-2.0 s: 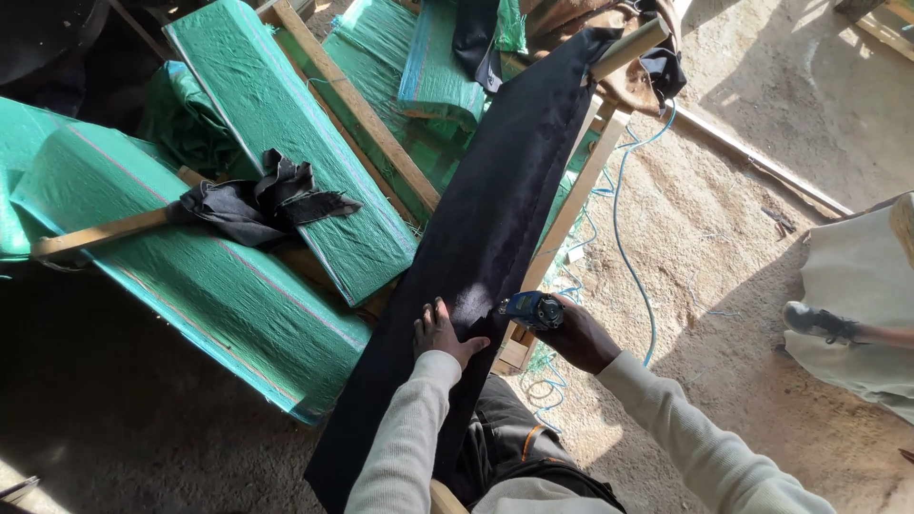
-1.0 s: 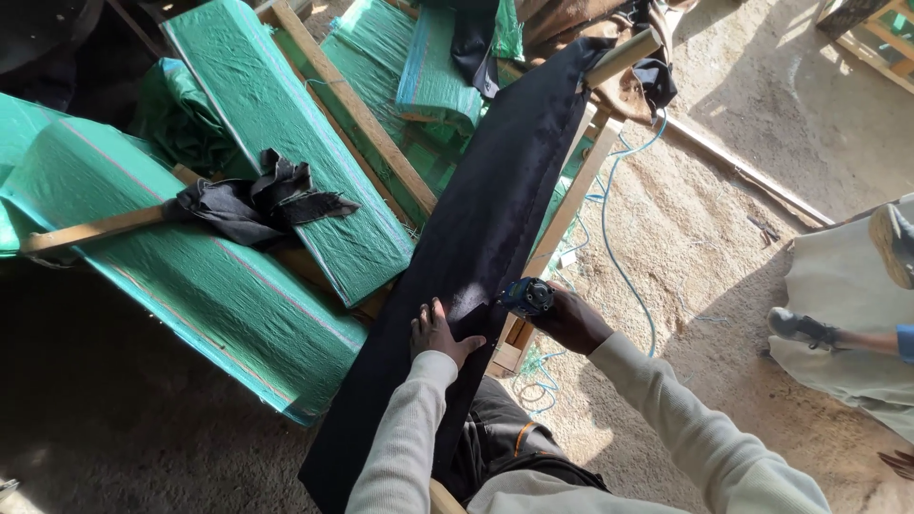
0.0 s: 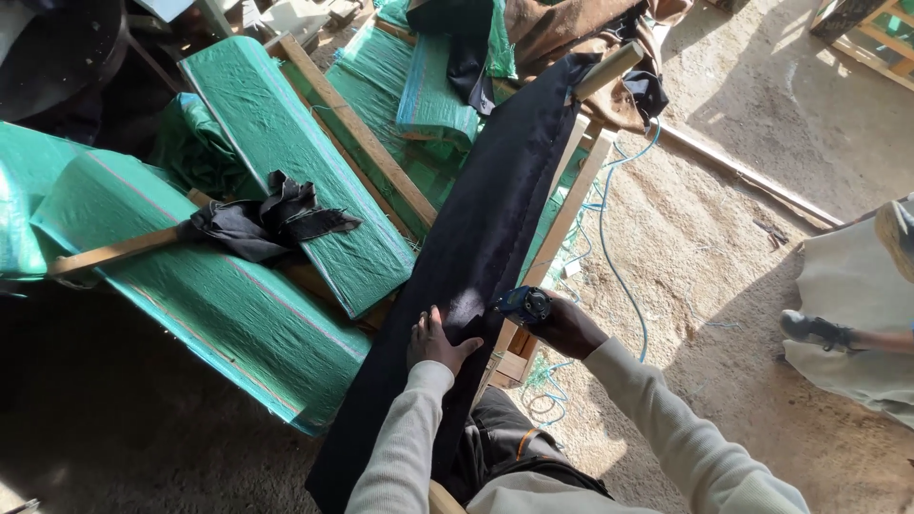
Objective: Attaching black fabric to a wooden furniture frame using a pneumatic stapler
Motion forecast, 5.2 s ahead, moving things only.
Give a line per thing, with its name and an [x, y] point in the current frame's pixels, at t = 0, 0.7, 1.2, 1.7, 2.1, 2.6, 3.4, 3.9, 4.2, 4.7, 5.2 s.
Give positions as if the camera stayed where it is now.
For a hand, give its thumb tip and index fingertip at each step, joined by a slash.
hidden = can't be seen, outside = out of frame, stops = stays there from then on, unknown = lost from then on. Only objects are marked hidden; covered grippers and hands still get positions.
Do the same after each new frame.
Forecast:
blue pneumatic stapler: [523, 306] [558, 292] [565, 295] [571, 308] [566, 308] [543, 333] [534, 310] [542, 323] [540, 317] [531, 301] [524, 300]
left hand: [483, 339]/[430, 308] [476, 328]/[435, 304] [476, 328]/[435, 304] [429, 438]/[402, 398] [434, 439]/[405, 403] [470, 312]/[446, 288] [471, 296]/[446, 274] [480, 302]/[449, 276] [489, 306]/[451, 275] [492, 316]/[452, 276] [491, 317]/[452, 273]
right hand: [513, 320]/[512, 305] [548, 307]/[553, 301] [557, 311]/[562, 304] [563, 325]/[564, 316] [553, 326]/[564, 324] [532, 349]/[541, 335] [529, 328]/[543, 303] [539, 341]/[548, 312] [534, 336]/[540, 307] [523, 314]/[520, 285] [513, 310]/[513, 293]

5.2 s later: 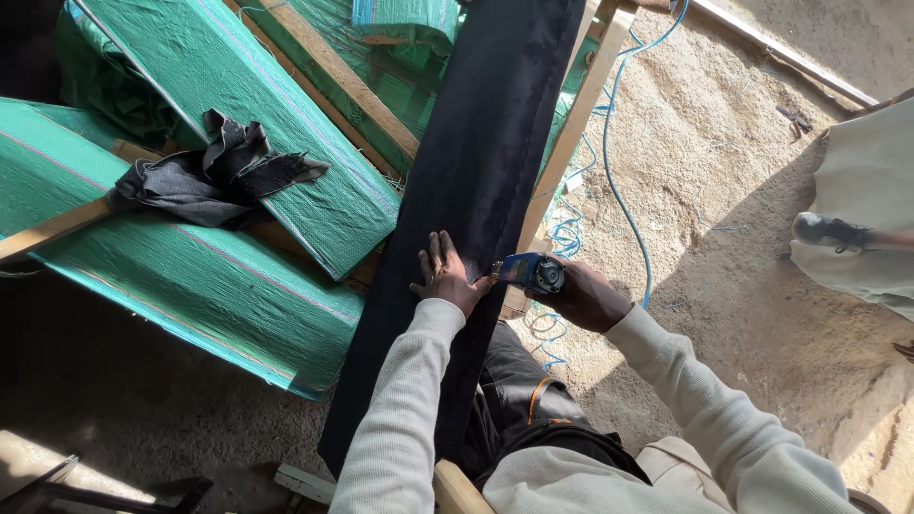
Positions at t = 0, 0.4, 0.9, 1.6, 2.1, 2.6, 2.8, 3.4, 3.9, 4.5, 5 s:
blue pneumatic stapler: [531, 273] [530, 275] [533, 277] [534, 285] [528, 284] [533, 286] [532, 302] [523, 299] [515, 305] [550, 365] hidden
left hand: [492, 283]/[442, 233] [494, 286]/[444, 234] [495, 283]/[444, 233] [487, 284]/[443, 234] [487, 290]/[444, 232] [484, 301]/[443, 241] [483, 305]/[442, 249] [484, 308]/[443, 250] [476, 310]/[434, 259] [548, 436]/[573, 383] outside
right hand: [519, 287]/[518, 262] [516, 291]/[513, 264] [509, 290]/[505, 268] [531, 301]/[525, 275] [514, 295]/[516, 262] [526, 308]/[521, 289] [525, 319]/[525, 295] [513, 313]/[518, 275] [518, 322]/[515, 292] [557, 382]/[551, 348] [579, 400]/[583, 368]

